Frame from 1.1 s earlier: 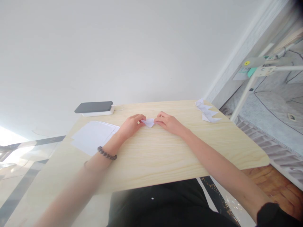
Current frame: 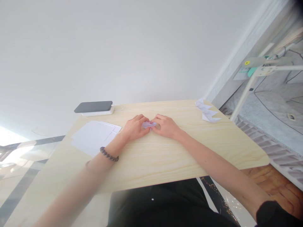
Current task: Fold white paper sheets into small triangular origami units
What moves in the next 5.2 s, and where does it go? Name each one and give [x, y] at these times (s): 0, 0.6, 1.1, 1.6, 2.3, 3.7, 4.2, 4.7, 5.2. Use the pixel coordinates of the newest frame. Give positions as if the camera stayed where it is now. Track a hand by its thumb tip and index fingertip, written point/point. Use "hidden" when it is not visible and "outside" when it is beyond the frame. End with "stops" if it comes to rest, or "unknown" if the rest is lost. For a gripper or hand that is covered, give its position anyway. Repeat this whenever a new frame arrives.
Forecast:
small white folded paper boat: [149, 125] [150, 126] [151, 126] [151, 126] [150, 125] [150, 123] [151, 121] [153, 120] [178, 118]
left hand: [150, 128]/[150, 123] [150, 129]/[151, 123] [151, 128]/[149, 126] [152, 129]/[150, 125] [151, 127]/[150, 124] [144, 121]/[146, 123] [144, 120]/[145, 122] [146, 121]/[146, 119] [154, 125]/[156, 121]
right hand: [153, 127]/[151, 124] [153, 127]/[151, 124] [153, 127]/[153, 126] [153, 127]/[152, 125] [153, 127]/[153, 125] [159, 118]/[156, 120] [160, 118]/[157, 118] [161, 116]/[160, 116] [187, 114]/[186, 115]

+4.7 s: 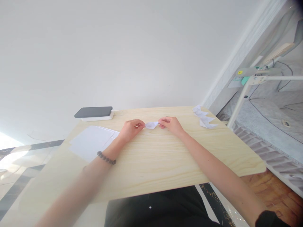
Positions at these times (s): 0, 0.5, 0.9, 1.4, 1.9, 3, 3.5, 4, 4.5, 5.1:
small white folded paper boat: [151, 125] [176, 124] [206, 129] [211, 130] stops
white paper sheet: [94, 141] [94, 141] [94, 141] [94, 141] [94, 141] [94, 141] [104, 143] [103, 144] [104, 141] [109, 129]
left hand: [145, 127]/[145, 125] [153, 131]/[155, 127] [156, 131]/[158, 128] [156, 131]/[158, 128] [149, 133]/[148, 126] [116, 135]/[110, 134] [110, 133]/[108, 130] [110, 131]/[108, 128] [106, 131]/[106, 128] [119, 115]/[113, 121]
right hand: [160, 122]/[159, 122] [185, 121]/[184, 121] [215, 128]/[215, 127] [210, 124]/[210, 122] [162, 127]/[160, 126] [152, 124]/[149, 123] stops

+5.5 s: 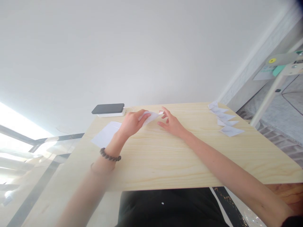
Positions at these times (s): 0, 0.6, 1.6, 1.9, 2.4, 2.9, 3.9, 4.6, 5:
white paper sheet: [151, 117] [154, 122] [159, 119] [161, 124] [159, 126] [158, 127] [157, 127] [158, 129] [159, 130]
left hand: [148, 115]/[148, 117] [144, 111]/[142, 113] [153, 120]/[154, 117] [151, 120]/[154, 117] [153, 120]/[154, 120] [153, 119]/[154, 120] [153, 120]/[153, 120] [155, 121]/[155, 122] [155, 122]/[156, 123]
right hand: [159, 124]/[160, 110] [163, 120]/[164, 119] [164, 123]/[160, 120] [167, 121]/[161, 118] [169, 120]/[159, 118] [163, 121]/[161, 122] [163, 121]/[161, 124] stops

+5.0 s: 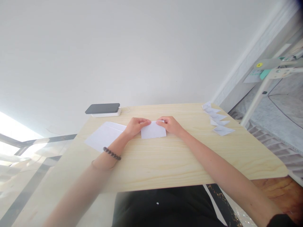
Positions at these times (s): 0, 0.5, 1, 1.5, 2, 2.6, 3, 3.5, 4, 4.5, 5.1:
white paper sheet: [153, 130] [153, 132] [152, 130] [154, 132] [155, 135] [157, 137] [158, 138] [164, 134] [154, 135] [154, 133] [162, 132]
left hand: [151, 122]/[151, 123] [152, 123]/[153, 125] [150, 121]/[150, 123] [153, 123]/[153, 124] [153, 127]/[154, 128] [151, 128]/[151, 131] [150, 129]/[149, 133] [148, 125]/[152, 129] [152, 126]/[152, 130] [150, 124]/[151, 128] [147, 127]/[148, 131]
right hand: [158, 123]/[156, 125] [155, 123]/[155, 125] [165, 123]/[165, 125] [157, 125]/[154, 127] [157, 127]/[154, 130] [157, 128]/[155, 131] [159, 129]/[158, 131] [164, 126]/[164, 128] [164, 127]/[163, 129] [164, 120]/[161, 126] [166, 124]/[165, 127]

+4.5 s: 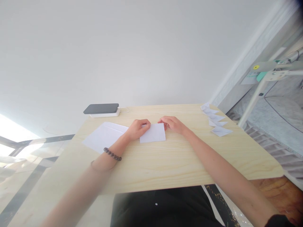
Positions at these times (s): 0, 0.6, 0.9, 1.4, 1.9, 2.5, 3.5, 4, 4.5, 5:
white paper sheet: [153, 133] [161, 132] [157, 133] [155, 129] [155, 128] [153, 128] [154, 128] [154, 129] [153, 130] [152, 133]
left hand: [150, 125]/[150, 129] [147, 127]/[147, 132] [151, 126]/[152, 128] [149, 125]/[151, 121] [152, 128]/[154, 123] [149, 126]/[152, 122] [150, 127]/[153, 123] [152, 125]/[151, 125] [150, 125]/[151, 123] [153, 124]/[153, 127]
right hand: [163, 120]/[160, 126] [165, 125]/[164, 128] [160, 125]/[160, 128] [159, 122]/[160, 119] [160, 124]/[157, 122] [162, 126]/[155, 123] [164, 126]/[155, 124] [166, 125]/[160, 128] [160, 125]/[158, 125] [158, 125]/[158, 129]

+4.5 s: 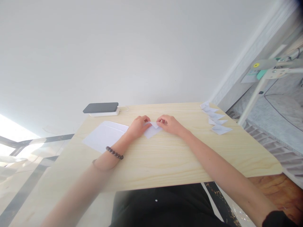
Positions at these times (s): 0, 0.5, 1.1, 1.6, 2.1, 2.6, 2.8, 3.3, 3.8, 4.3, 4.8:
white paper sheet: [152, 129] [152, 132] [152, 133] [152, 136] [149, 140] stops
left hand: [150, 124]/[151, 122] [153, 123]/[153, 126] [153, 123]/[152, 126] [154, 126]/[153, 128] stops
right hand: [160, 124]/[157, 124] [158, 124]/[158, 128] [159, 125]/[159, 128] [162, 127]/[163, 129] [159, 129]/[159, 131] stops

